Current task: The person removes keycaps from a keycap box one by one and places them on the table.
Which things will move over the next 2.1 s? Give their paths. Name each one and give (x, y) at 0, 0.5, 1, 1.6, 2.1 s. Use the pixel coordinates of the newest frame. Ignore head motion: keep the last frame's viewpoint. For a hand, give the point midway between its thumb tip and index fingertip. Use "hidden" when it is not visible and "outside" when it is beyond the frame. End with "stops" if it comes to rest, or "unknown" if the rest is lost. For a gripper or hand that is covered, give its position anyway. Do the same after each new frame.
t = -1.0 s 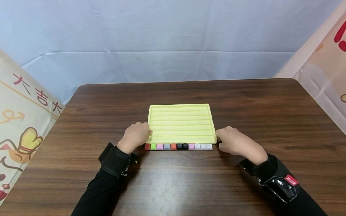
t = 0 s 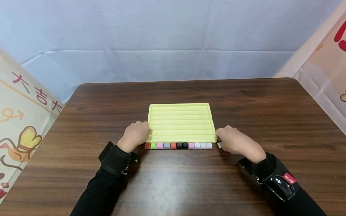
right hand: (227, 141) (224, 144) (221, 143) (218, 143) unknown

